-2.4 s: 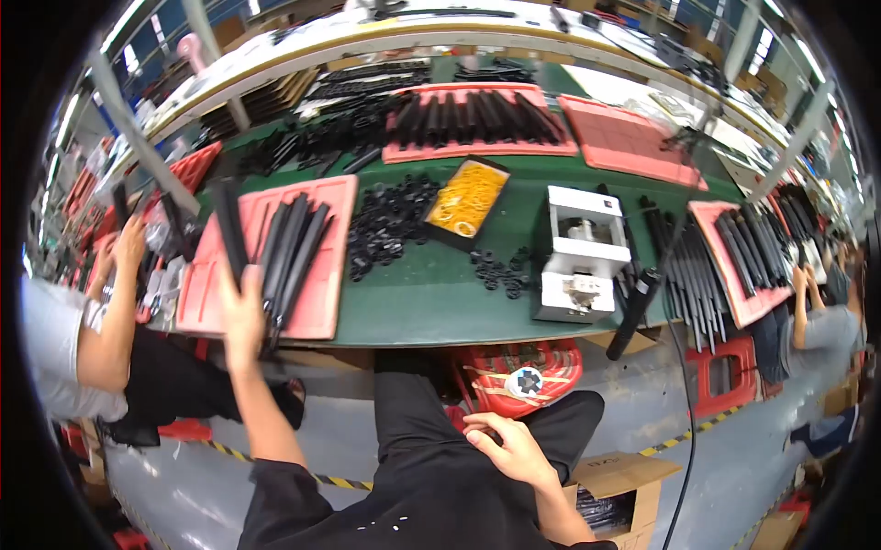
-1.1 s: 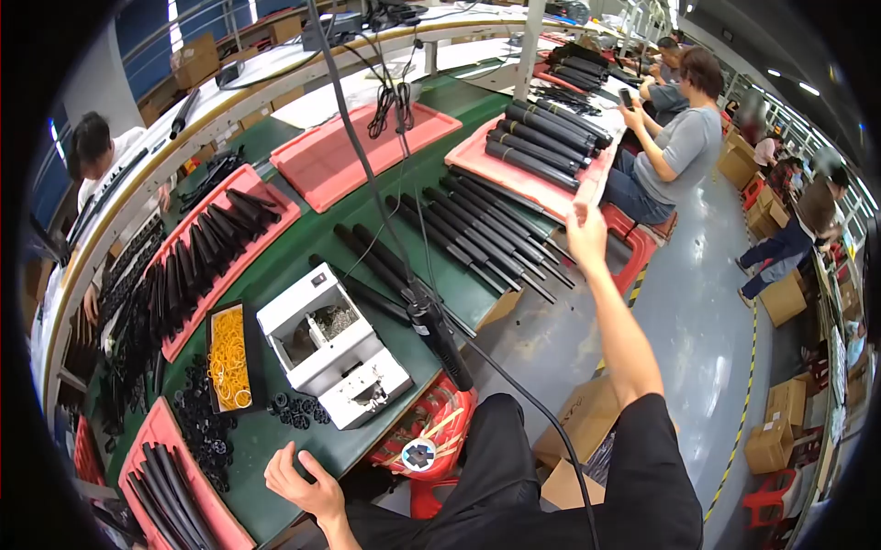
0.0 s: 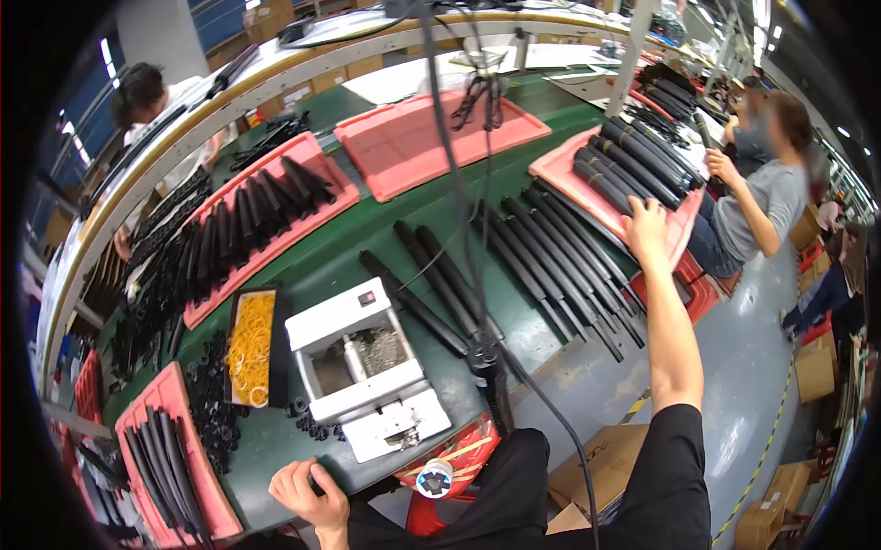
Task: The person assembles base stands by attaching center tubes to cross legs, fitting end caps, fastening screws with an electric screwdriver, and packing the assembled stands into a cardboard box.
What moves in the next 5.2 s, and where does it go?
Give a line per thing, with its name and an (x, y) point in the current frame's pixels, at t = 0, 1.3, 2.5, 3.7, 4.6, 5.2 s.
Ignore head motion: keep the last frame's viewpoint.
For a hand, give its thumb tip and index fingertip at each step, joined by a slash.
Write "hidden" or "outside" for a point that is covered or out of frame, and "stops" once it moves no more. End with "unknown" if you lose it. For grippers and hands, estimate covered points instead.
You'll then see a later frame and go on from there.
black folding cross-leg base: (607, 188) outside outside outside (515, 543) (525, 515)
left hand: (316, 472)/(314, 466) outside/(310, 520) (327, 526)/(342, 516) (207, 485)/(214, 481) (393, 534)/(393, 530) (385, 453)/(341, 415)
right hand: (627, 220)/(634, 201) outside outside outside outside (527, 534)/(520, 540)

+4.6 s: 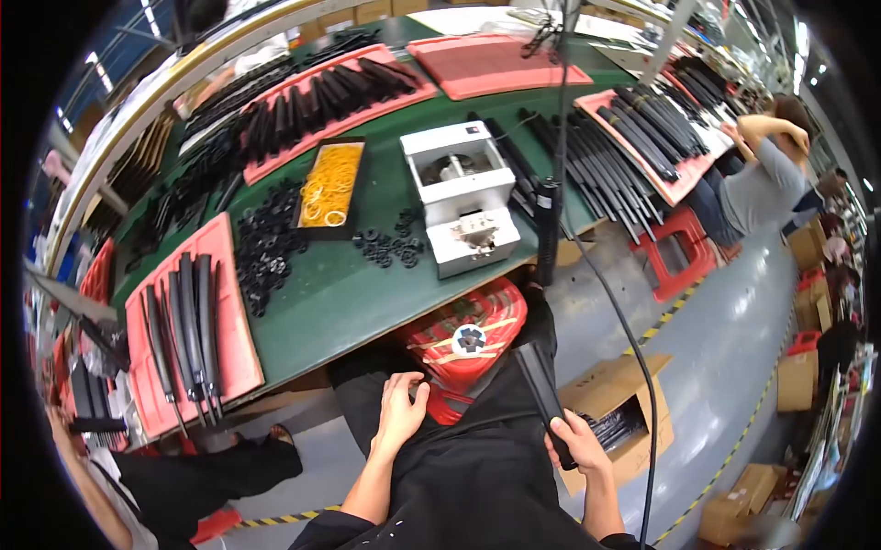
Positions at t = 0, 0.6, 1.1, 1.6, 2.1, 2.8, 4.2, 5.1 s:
black folding cross-leg base: (545, 399) (551, 376) (565, 400) (578, 400) (562, 409) hidden hidden (576, 505)
red plastic stool with taped white jig: (465, 330) (465, 330) (465, 330) (474, 323) (498, 313) (512, 309) (516, 301) (532, 304)
left hand: (427, 386)/(427, 382) (461, 257)/(426, 224) (454, 318)/(447, 297) (431, 338)/(421, 336) (452, 337)/(436, 331) (458, 409)/(441, 405) (456, 310)/(440, 321) (468, 312)/(460, 326)
right hand: (551, 423)/(547, 429) (552, 398)/(543, 408) (565, 413)/(556, 425) (575, 416)/(566, 427) (557, 422)/(552, 432) (572, 398)/(562, 389) (543, 423)/(536, 421) (554, 502)/(548, 502)

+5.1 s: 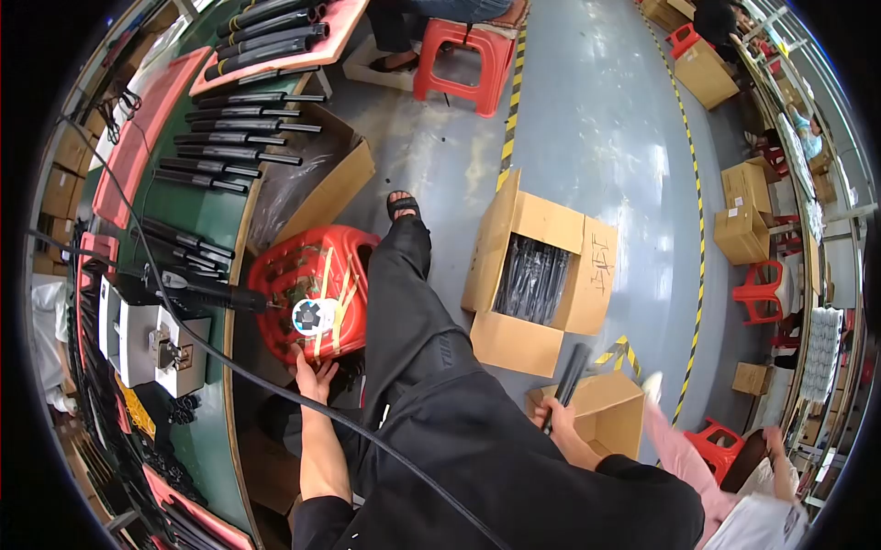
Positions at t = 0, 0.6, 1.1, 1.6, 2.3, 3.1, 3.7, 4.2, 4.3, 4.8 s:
black folding cross-leg base: (569, 382) (525, 340) (531, 313) (498, 336) hidden hidden hidden hidden hidden (482, 287)
open cardboard box of black parts: (537, 275) (538, 265) (538, 240) (538, 228) stops
white screw feeder machine: (151, 341) (151, 341) (151, 341) (151, 341) (151, 341) (151, 341) (151, 341) (151, 341) (151, 341) (145, 303)
left hand: (293, 343)/(310, 350) (297, 352)/(308, 356) (298, 352)/(302, 357) (364, 380)/(370, 385) (362, 360)/(348, 356) (334, 358)/(306, 341) (331, 346)/(298, 344) (176, 416)/(156, 416) (166, 399)/(146, 401) (160, 357)/(143, 346)
right hand: (545, 399)/(541, 400) (535, 328)/(526, 321) (542, 302)/(530, 294) (488, 344)/(478, 349) (485, 317)/(462, 318) (459, 330)/(440, 323) (479, 335)/(464, 320) (481, 314)/(472, 312) (476, 305)/(467, 307) (486, 312)/(492, 306)

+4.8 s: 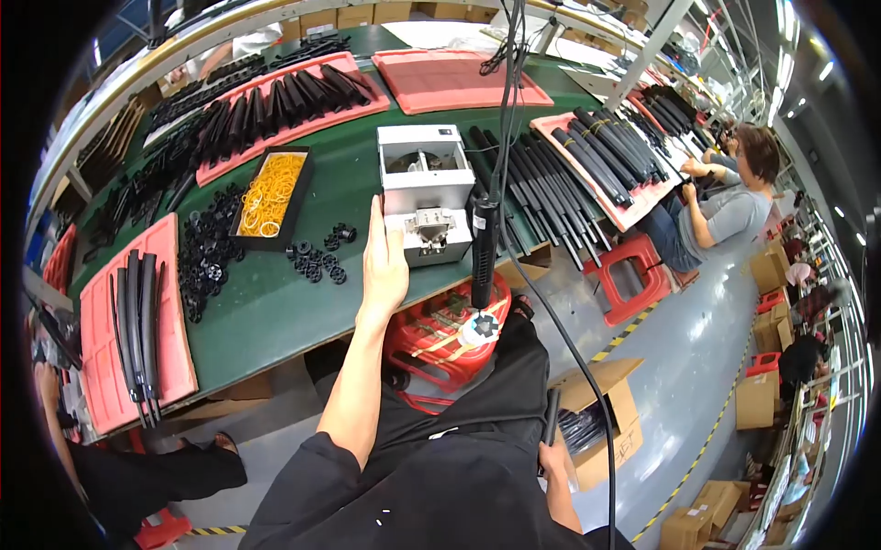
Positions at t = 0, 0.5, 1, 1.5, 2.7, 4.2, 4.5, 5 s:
black folding cross-leg base: (551, 423) (561, 361) (558, 369) (560, 365) (557, 364) (504, 369) (498, 369) (429, 395)
red plastic stool with taped white jig: (447, 330) (447, 330) (454, 313) (462, 305) (457, 325) stops
left hand: (393, 232)/(378, 202) (431, 351)/(418, 346) (432, 331)/(410, 339) (428, 310)/(424, 318) (430, 333)/(403, 333) (433, 350)/(414, 344) (436, 365)/(418, 348) (479, 414)/(476, 403)
right hand: (540, 439)/(542, 439) (543, 386)/(543, 388) (542, 383)/(541, 387) (544, 380)/(543, 383) (540, 381)/(537, 384) (496, 404)/(500, 402) (495, 410)/(498, 403) (453, 428)/(444, 384)

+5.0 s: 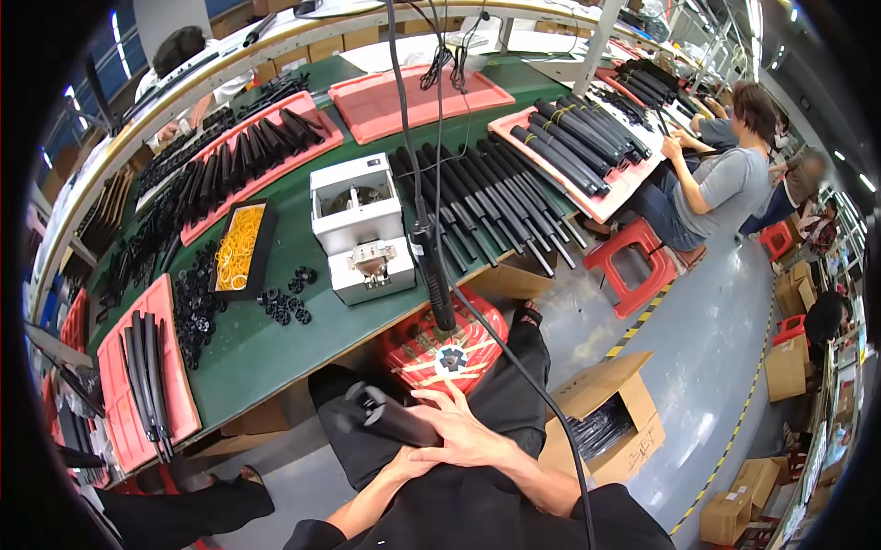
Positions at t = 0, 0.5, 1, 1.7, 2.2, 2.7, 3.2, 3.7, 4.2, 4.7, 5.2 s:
black folding cross-leg base: (396, 422) (341, 424) (366, 418) (401, 436) (391, 435) (400, 431) (407, 438) (412, 450) (427, 454) (411, 454) (388, 455)
black center tube with narrow end: (540, 192) (538, 191) (624, 315) (403, 430) (402, 414) (403, 365) (407, 357) (414, 410) (444, 404) (468, 410) (390, 439)
left hand: (452, 437)/(450, 426) (413, 436)/(403, 436) (406, 428)/(391, 417) (413, 448)/(404, 432) (416, 452)/(407, 435) (424, 449)/(415, 433) (425, 456)/(416, 443) (432, 466)/(427, 447) (445, 471)/(438, 456) (444, 470)/(445, 437) (422, 476)/(418, 435)
right hand: (417, 454)/(407, 411) (577, 227)/(577, 228) (595, 333)/(601, 302) (476, 431)/(469, 425) (479, 417)/(470, 405) (456, 433)/(436, 404) (395, 429)/(378, 397) (415, 458)/(401, 431) (429, 457)/(422, 432) (449, 449)/(446, 414) (451, 468)/(442, 429)

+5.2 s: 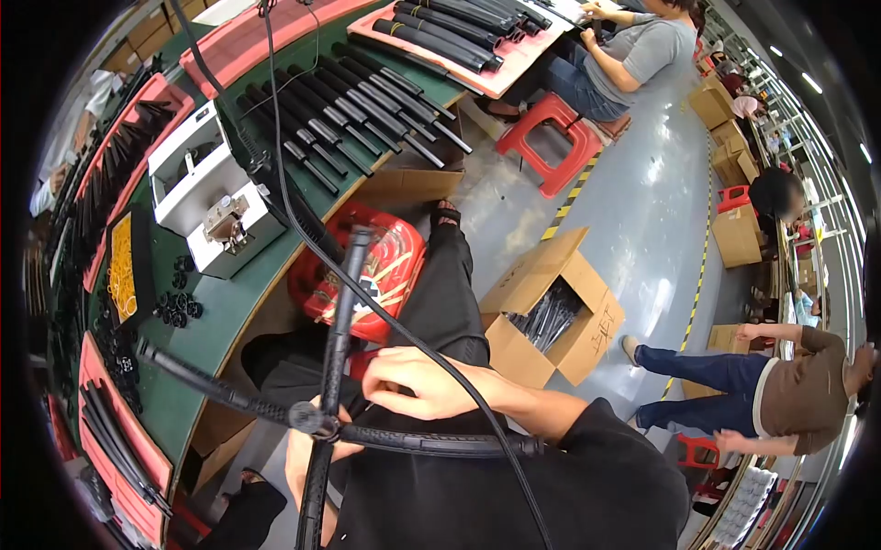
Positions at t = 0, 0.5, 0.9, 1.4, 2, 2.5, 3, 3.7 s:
black folding cross-leg base: (322, 429) (320, 432) (349, 409) (328, 380) (424, 304) (365, 274) (298, 282) (337, 275)
black center tube with narrow end: (308, 418) (323, 371) (356, 353) (332, 342) (296, 325) (283, 311) (255, 306) hidden
left hand: (364, 441)/(346, 396) (317, 458)/(324, 438) (359, 472)/(356, 454) (334, 437)/(317, 399) (406, 310)/(382, 287) (385, 292)/(363, 274) (334, 320)/(313, 291) (330, 235)/(315, 218)
right hand: (383, 430)/(357, 389) (346, 452)/(300, 392) (340, 378)/(299, 350) (313, 320)/(315, 302) (509, 374)/(505, 276) (261, 293)/(296, 246) (296, 296)/(308, 260) (309, 294)/(325, 265)

